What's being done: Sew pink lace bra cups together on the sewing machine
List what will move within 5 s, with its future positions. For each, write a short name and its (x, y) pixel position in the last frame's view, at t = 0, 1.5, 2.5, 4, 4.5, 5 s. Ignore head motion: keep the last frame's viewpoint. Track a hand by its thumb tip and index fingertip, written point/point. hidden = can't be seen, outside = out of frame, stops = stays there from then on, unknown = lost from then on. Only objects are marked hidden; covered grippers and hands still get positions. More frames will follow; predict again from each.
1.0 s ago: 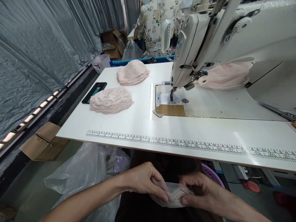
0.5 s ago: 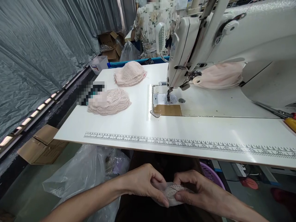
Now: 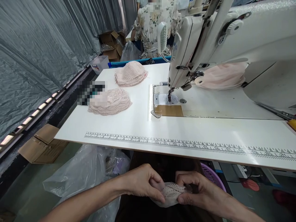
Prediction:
pink lace bra cup with mesh lining: (170, 194) (168, 195) (164, 191) (153, 177) (164, 182) (172, 196)
left hand: (169, 206)/(165, 199) (166, 200)/(158, 198) (162, 193)/(156, 193) (157, 164)/(155, 171) (159, 175)/(164, 162) (174, 195)/(172, 180)
right hand: (175, 199)/(186, 200) (176, 198)/(177, 194) (177, 196)/(178, 189) unknown

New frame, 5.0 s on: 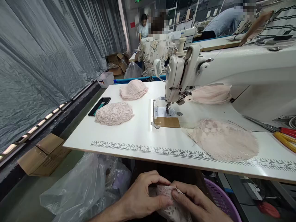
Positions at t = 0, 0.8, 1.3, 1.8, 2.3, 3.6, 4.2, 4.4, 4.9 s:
pink lace bra cup with mesh lining: (171, 202) (163, 203) (174, 206) (179, 197) (176, 199) (176, 199) (178, 197) stops
left hand: (173, 201)/(171, 187) (177, 212)/(174, 204) (185, 207)/(179, 207) (182, 196)/(177, 198) (181, 197)/(176, 199) (180, 186)/(170, 192) (180, 191)/(174, 195) (182, 199)/(175, 199) (181, 199)/(176, 196)
right hand: (171, 190)/(172, 204) (174, 195)/(168, 193) (179, 184)/(181, 197) unknown

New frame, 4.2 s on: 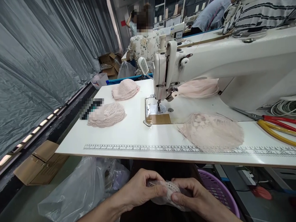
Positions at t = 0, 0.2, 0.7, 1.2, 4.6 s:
pink lace bra cup with mesh lining: (168, 193) (170, 196) (170, 194) (134, 143) (143, 107)
left hand: (170, 187)/(166, 191) (172, 195)/(166, 195) (170, 194)/(167, 192) (152, 125)/(149, 127) (157, 117)/(153, 112)
right hand: (170, 197)/(175, 204) (171, 199)/(175, 208) (173, 194)/(176, 203) (151, 139)/(160, 151) (164, 118)/(161, 114)

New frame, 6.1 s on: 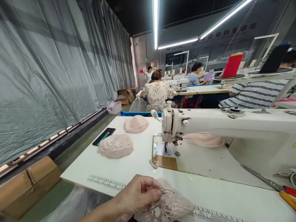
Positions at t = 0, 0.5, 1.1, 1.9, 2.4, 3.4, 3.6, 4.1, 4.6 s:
pink lace bra cup with mesh lining: (166, 205) outside outside outside outside outside outside outside outside
left hand: (166, 193)/(166, 196) outside outside outside outside outside outside outside outside

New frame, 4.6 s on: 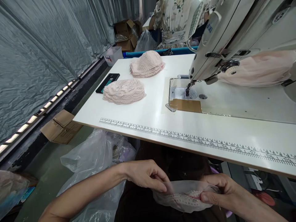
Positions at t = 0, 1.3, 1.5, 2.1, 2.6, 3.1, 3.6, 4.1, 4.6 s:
left hand: (171, 197)/(177, 196) (182, 213)/(182, 200) (189, 209)/(184, 202) (188, 211)/(186, 200) (184, 207)/(180, 202) (184, 209)/(174, 201) (182, 208)/(177, 203) (186, 209)/(180, 206) (184, 207)/(179, 204)
right hand: (196, 196)/(202, 203) (198, 201)/(195, 202) (200, 201)/(198, 203) (196, 205)/(191, 198) (193, 202)/(193, 201) (199, 204)/(196, 198) (197, 204)/(188, 195) (189, 202)/(189, 208) (189, 203)/(191, 207)

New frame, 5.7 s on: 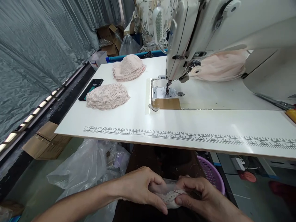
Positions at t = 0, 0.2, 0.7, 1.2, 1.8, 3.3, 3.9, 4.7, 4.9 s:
left hand: (170, 214)/(165, 202) (176, 209)/(162, 201) (175, 213)/(163, 204) (173, 208)/(163, 204) (172, 207)/(168, 203) (174, 209)/(166, 205) (178, 213)/(166, 204) (174, 201)/(172, 201) (173, 200)/(169, 200)
right hand: (173, 196)/(178, 204) (175, 197)/(175, 196) (179, 199)/(180, 202) (185, 207)/(181, 195) (177, 196)/(183, 204) (174, 199)/(180, 205) (175, 199)/(181, 204) (173, 195)/(180, 200) (173, 193)/(181, 200)

